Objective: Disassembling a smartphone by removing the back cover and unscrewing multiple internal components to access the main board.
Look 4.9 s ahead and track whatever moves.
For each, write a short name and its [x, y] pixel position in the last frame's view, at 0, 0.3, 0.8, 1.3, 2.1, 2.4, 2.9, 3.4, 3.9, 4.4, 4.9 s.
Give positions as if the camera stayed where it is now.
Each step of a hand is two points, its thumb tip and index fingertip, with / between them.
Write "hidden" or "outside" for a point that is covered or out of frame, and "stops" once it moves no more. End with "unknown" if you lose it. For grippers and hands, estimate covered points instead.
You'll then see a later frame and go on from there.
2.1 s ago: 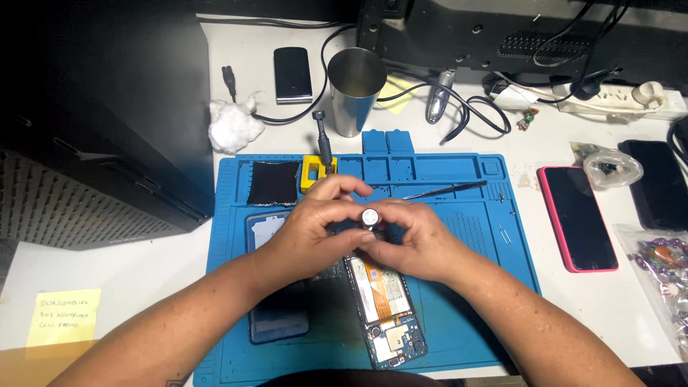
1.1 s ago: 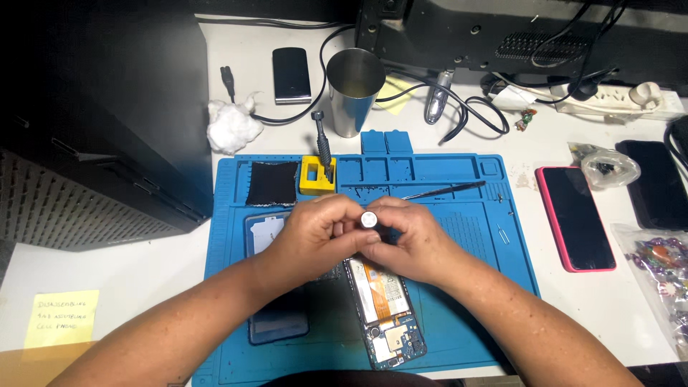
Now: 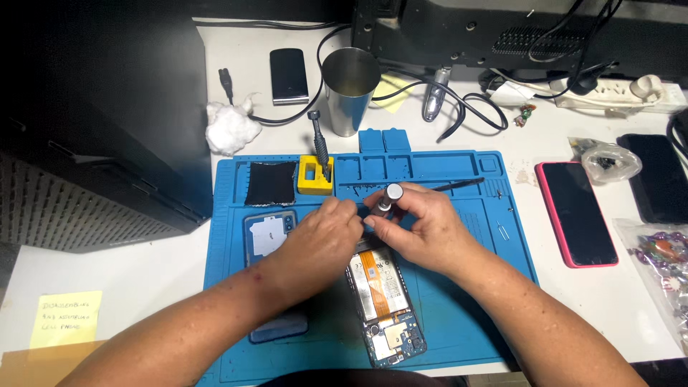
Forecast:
silver precision screwdriver: [384, 205] [384, 205] [386, 204] [414, 183] [419, 188] [375, 215] [365, 222] [362, 225] [364, 219] [363, 220] [350, 231]
left hand: [356, 231]/[352, 234] [360, 233]/[350, 235] [360, 230]/[351, 238] [377, 229]/[372, 235] [354, 228]/[349, 231] [337, 260]/[338, 243] [339, 263]/[339, 241] [340, 260]/[338, 241] [341, 261]/[338, 246] [344, 261]/[337, 249] [342, 242]/[359, 221]
right hand: [368, 219]/[367, 204] [367, 220]/[369, 207] [367, 219]/[370, 206] [392, 197]/[397, 186] [390, 204]/[395, 177] [358, 229]/[354, 213] [347, 232]/[343, 217] [346, 236]/[342, 220] [348, 235]/[345, 219] [346, 233]/[344, 220] [334, 244]/[329, 230]

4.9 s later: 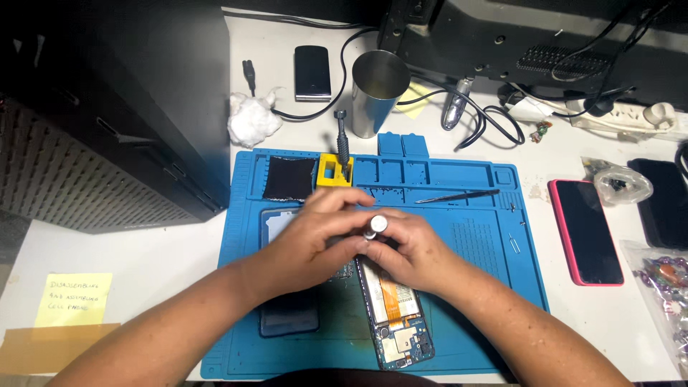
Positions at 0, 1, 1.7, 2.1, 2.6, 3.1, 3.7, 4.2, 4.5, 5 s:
silver precision screwdriver: [372, 231] [364, 234] [365, 228] [368, 229] [390, 215] [402, 213] [478, 184] [396, 222] [389, 228] [384, 238]
left hand: [365, 241]/[381, 222] [381, 246]/[362, 237] [380, 248]/[366, 227] [381, 246]/[361, 230] [349, 242]/[359, 229] [361, 241]/[366, 237] [410, 228]/[411, 234] [349, 257]/[357, 243] [345, 257]/[352, 250] [354, 254]/[348, 263]
right hand: [355, 243]/[349, 229] [352, 252]/[356, 228] [356, 246]/[358, 233] [355, 246]/[360, 234] [373, 231]/[374, 216] [382, 228]/[385, 212] [444, 192]/[454, 165] [379, 238]/[374, 214] [375, 243]/[368, 223] [370, 248]/[363, 230]

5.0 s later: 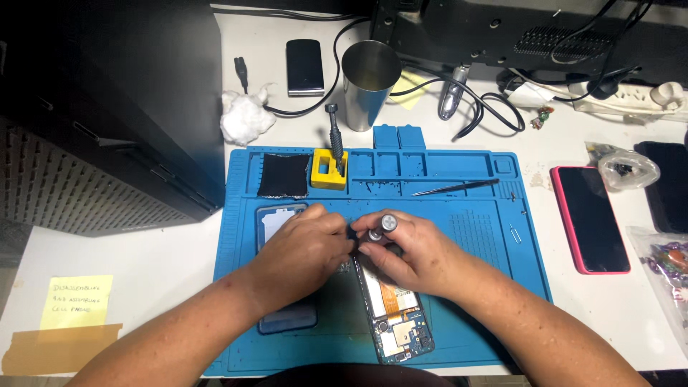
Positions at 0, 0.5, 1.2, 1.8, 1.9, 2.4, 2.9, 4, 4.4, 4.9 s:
silver precision screwdriver: [377, 232] [379, 228] [378, 229] [368, 237] [368, 237] [366, 240] [349, 232] [367, 215] [381, 213] [387, 210]
left hand: [349, 249]/[344, 258] [345, 248]/[345, 255] [342, 251]/[344, 258] [364, 246]/[381, 234] [367, 245]/[375, 239] [374, 257]/[386, 229] [376, 254]/[355, 235] [356, 229]/[360, 213] [351, 242]/[358, 242] [354, 239]/[356, 243]
right hand: [363, 243]/[357, 225] [366, 241]/[361, 224] [365, 242]/[359, 224] [357, 253]/[345, 236] [352, 255]/[354, 247] [354, 255]/[342, 244] [349, 253]/[344, 240] [366, 241]/[370, 234] [375, 234]/[380, 229] [382, 229]/[386, 226]

